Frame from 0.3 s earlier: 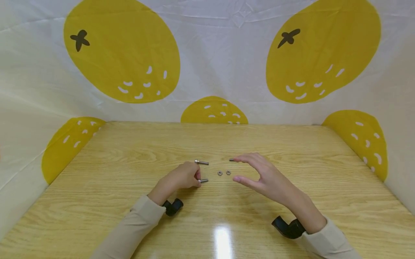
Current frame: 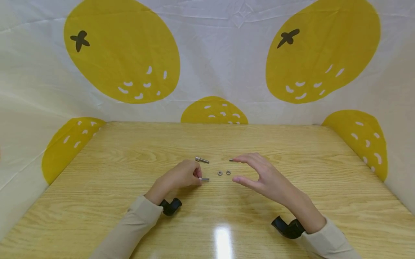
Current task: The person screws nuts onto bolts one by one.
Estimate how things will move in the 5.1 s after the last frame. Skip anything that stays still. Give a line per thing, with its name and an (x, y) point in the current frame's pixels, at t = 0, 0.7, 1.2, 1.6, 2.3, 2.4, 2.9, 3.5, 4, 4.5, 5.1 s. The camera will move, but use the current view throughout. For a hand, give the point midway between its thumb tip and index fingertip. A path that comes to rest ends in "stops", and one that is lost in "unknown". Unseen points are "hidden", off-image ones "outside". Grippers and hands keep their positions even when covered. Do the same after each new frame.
silver socket-head bolt: (204, 179) (213, 170) (215, 171) (216, 171) (215, 171) (215, 171) (213, 170) (213, 169) (216, 171) stops
left hand: (200, 183) (209, 175) (210, 176) (210, 176) (209, 176) (209, 176) (207, 175) (207, 175) (211, 176) stops
right hand: (233, 172) (231, 169) (227, 172) (226, 174) (228, 176) (228, 176) (230, 174) (235, 166) (228, 172) (226, 173) (226, 176)

